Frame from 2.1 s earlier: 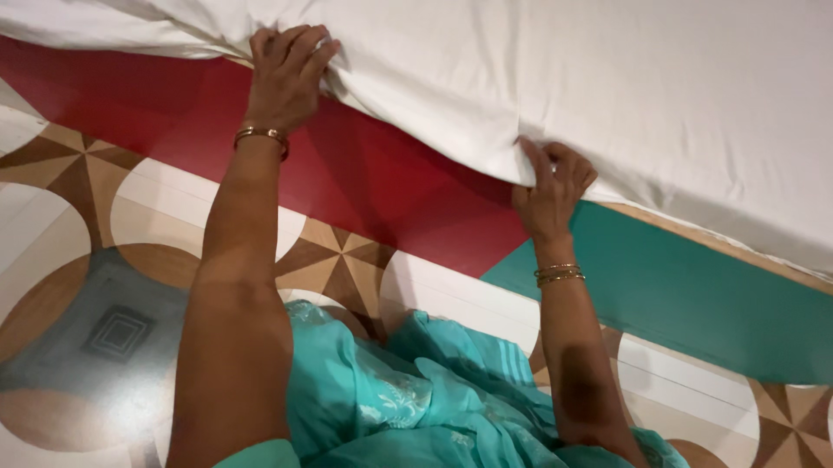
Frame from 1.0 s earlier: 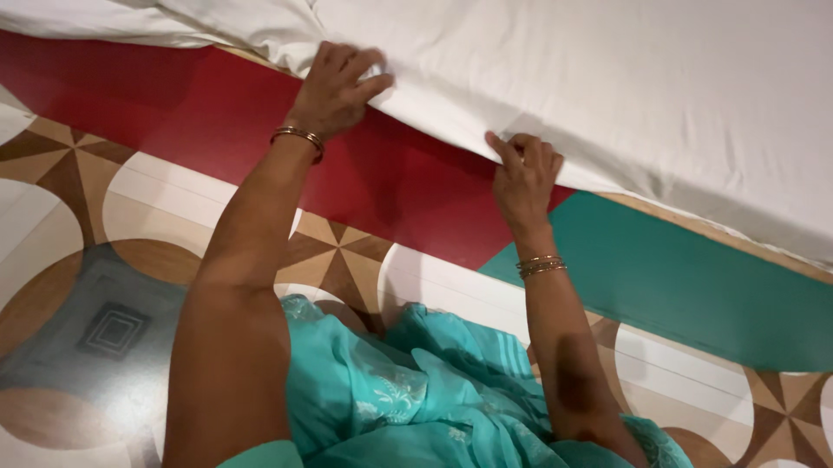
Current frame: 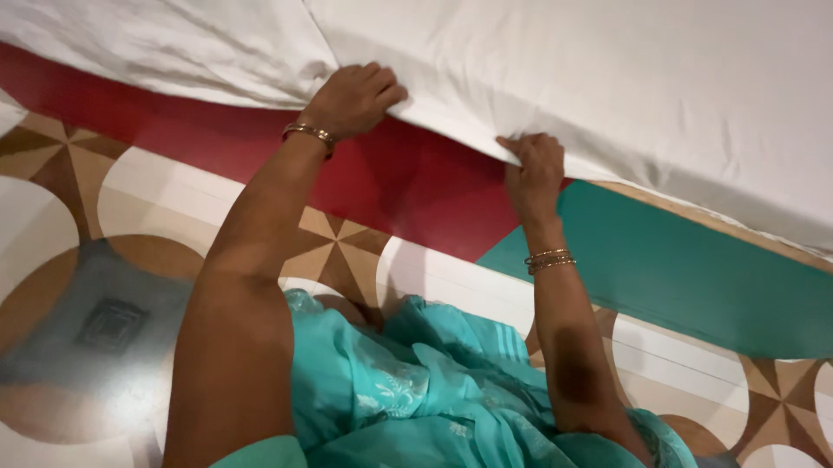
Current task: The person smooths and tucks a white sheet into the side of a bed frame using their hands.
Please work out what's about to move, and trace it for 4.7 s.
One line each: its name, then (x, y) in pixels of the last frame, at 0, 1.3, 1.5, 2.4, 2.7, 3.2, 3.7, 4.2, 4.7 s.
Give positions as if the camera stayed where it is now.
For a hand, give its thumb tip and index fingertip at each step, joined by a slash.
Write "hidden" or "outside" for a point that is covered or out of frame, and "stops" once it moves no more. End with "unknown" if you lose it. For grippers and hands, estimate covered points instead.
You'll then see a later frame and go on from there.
white bed sheet: (547, 78) (537, 64) (536, 66) (537, 74) (538, 76) (528, 63) (530, 72) (525, 62) (532, 74)
left hand: (385, 102)/(397, 96) (341, 90)/(353, 68) (338, 59)/(346, 52) (371, 111)/(370, 84) (348, 80)/(360, 78) (332, 84)/(334, 76) (377, 125)/(366, 86) (374, 94)/(384, 97) (388, 101)/(389, 93)
right hand: (515, 155)/(500, 141) (442, 161)/(463, 120) (444, 134)/(451, 99) (492, 134)/(476, 113) (485, 139)/(467, 123) (484, 133)/(466, 119) (478, 144)/(468, 130) (488, 145)/(481, 126) (465, 159)/(478, 126)

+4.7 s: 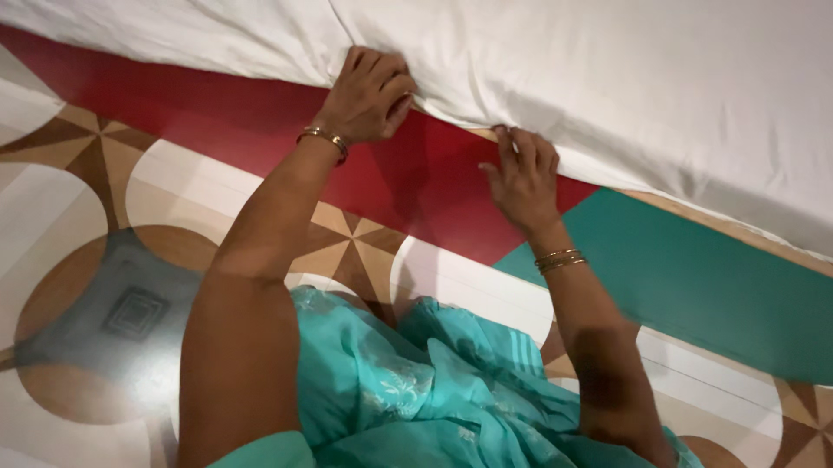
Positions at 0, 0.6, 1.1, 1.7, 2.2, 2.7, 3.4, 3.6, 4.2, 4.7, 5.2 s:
white bed sheet: (560, 75) (552, 84) (580, 77) (566, 80) (581, 80) (583, 84) (576, 86) (575, 76) (566, 80) (591, 92) (588, 104)
left hand: (407, 102)/(408, 93) (442, 117)/(439, 104) (496, 148)/(498, 136) (526, 151)/(525, 132) (544, 182)/(544, 154) (533, 174)/(544, 153) (534, 171)/(525, 145) (513, 171)/(526, 138) (490, 145)/(472, 119) (521, 179)/(535, 152) (588, 195)/(586, 166)
right hand: (484, 163)/(499, 130) (449, 146)/(463, 111) (552, 172)/(536, 149) (548, 179)/(558, 145) (578, 210)/(594, 174) (571, 201)/(591, 163) (541, 178)/(561, 148) (546, 192)/(561, 150) (488, 175)/(514, 129) (570, 195)/(571, 163) (608, 199)/(629, 180)

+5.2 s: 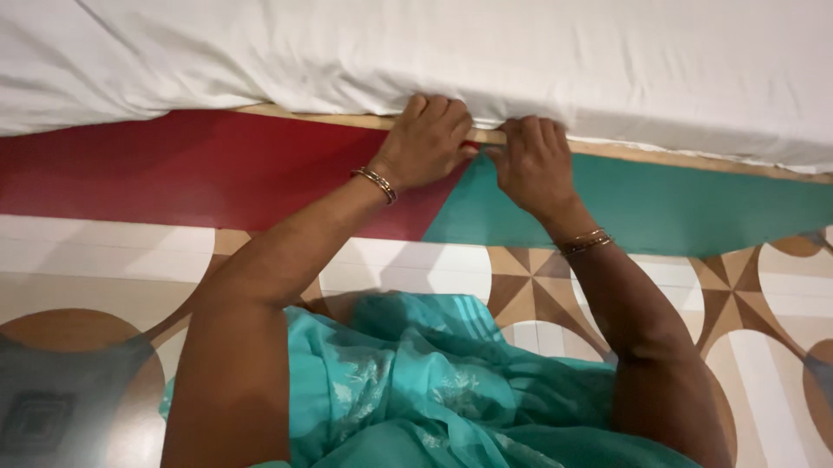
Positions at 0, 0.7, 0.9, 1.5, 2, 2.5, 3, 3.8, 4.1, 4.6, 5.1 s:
white bed sheet: (442, 58) (449, 52) (443, 58) (411, 41) (346, 8) outside outside (339, 1) outside (351, 17) (353, 3)
left hand: (472, 153)/(461, 125) (494, 177)/(500, 129) (498, 170)/(498, 124) (385, 141)/(385, 106) (296, 130)/(295, 97) (25, 76)/(44, 61) (43, 94)/(27, 70) (54, 76)/(45, 65) (64, 82)/(57, 62) (83, 68)/(63, 62) (145, 82)/(144, 70)
right hand: (491, 152)/(505, 128) (540, 160)/(554, 136) (537, 150)/(550, 135) (433, 158)/(424, 127) (356, 151)/(349, 104) (249, 141)/(219, 84) (187, 121)/(161, 80) (184, 105)/(161, 89) (191, 97)/(165, 81) (162, 111)/(160, 82) (239, 90)/(235, 84)

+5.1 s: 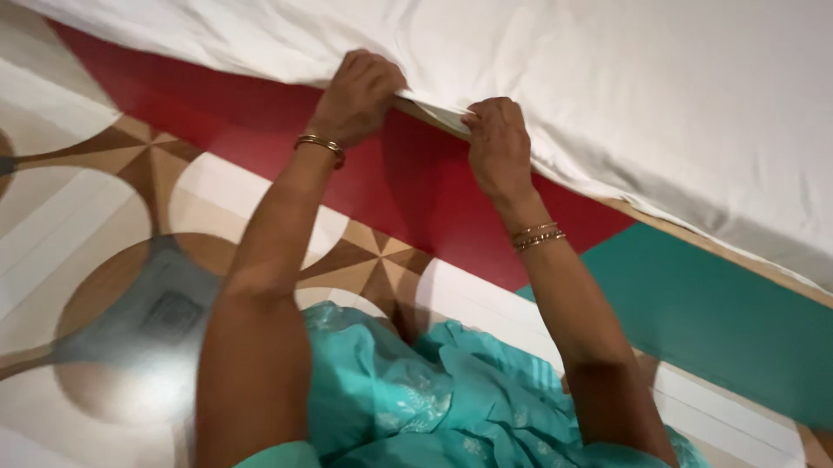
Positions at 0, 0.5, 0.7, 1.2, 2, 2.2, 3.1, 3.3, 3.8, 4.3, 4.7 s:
white bed sheet: (586, 81) (589, 123) (578, 115) (596, 129) (600, 152) (609, 148) (606, 164) (612, 158) (624, 184) (632, 168) (623, 166)
left hand: (393, 93)/(401, 85) (419, 98)/(437, 92) (418, 90)/(424, 95) (462, 121)/(487, 119) (645, 265)/(663, 262) (633, 271)/(636, 273) (599, 271)/(614, 269) (608, 280)/(627, 275) (654, 268)/(674, 238) (616, 223)/(622, 220) (569, 211)/(580, 194)
right hand: (469, 118)/(471, 113) (497, 119)/(487, 89) (583, 167)/(579, 118) (744, 238)/(724, 208) (688, 274)/(680, 259) (791, 297)/(795, 284) outside outside outside (739, 285)/(747, 287) (689, 281)/(711, 259)

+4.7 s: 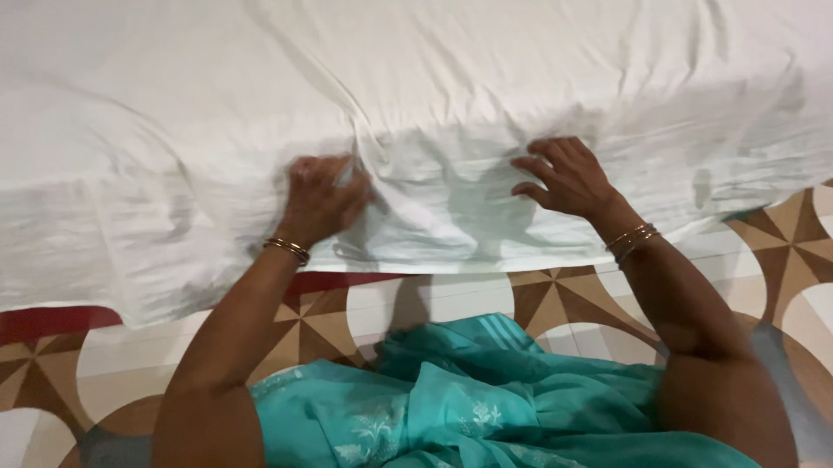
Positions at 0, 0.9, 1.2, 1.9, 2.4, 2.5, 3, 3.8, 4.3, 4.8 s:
white bed sheet: (391, 137) (353, 145) (337, 158) (349, 155) (361, 140) (356, 140) (348, 132) (353, 119) stops
left hand: (374, 201)/(368, 183) (184, 142)/(174, 142) (141, 169)/(138, 169) (357, 195)/(365, 194) (361, 205)/(383, 182) (359, 201)/(373, 180) (365, 200)/(383, 186) (369, 176)/(374, 171) (377, 181)/(383, 165) (397, 193)/(395, 169)
right hand: (515, 190)/(518, 162) (508, 124)/(520, 110) (523, 120)/(536, 123) (439, 186)/(431, 174) (451, 203)/(429, 195) (442, 218)/(427, 205) (469, 173)/(434, 156) (450, 154)/(440, 150) (439, 175)/(432, 154) (420, 189)/(409, 164)

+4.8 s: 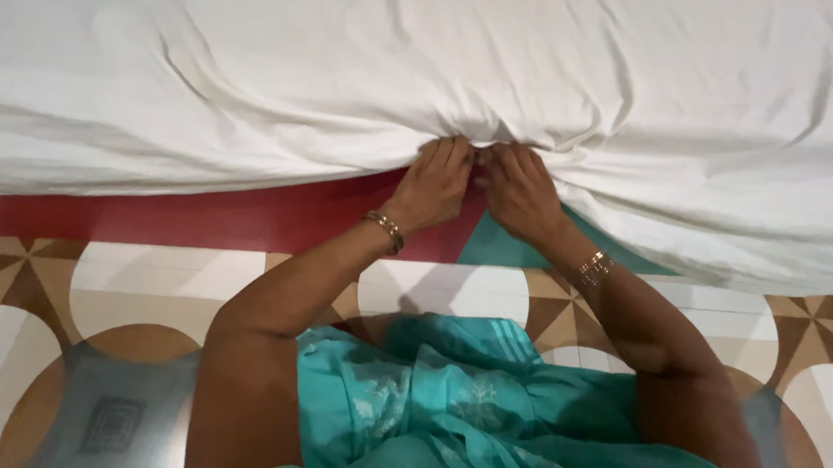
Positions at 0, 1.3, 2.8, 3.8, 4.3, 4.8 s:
white bed sheet: (429, 94) (470, 84) (503, 78) (523, 52) (565, 52) (543, 49)
left hand: (458, 180)/(463, 153) (494, 182)/(512, 159) (600, 182)/(615, 169) (635, 214)/(661, 199) (696, 187)/(713, 176) (703, 186)/(712, 173)
right hand: (485, 181)/(482, 153) (558, 187)/(558, 156) (661, 190)/(654, 164) (726, 218)/(759, 184) (773, 193)/(785, 179) (757, 192)/(771, 177)

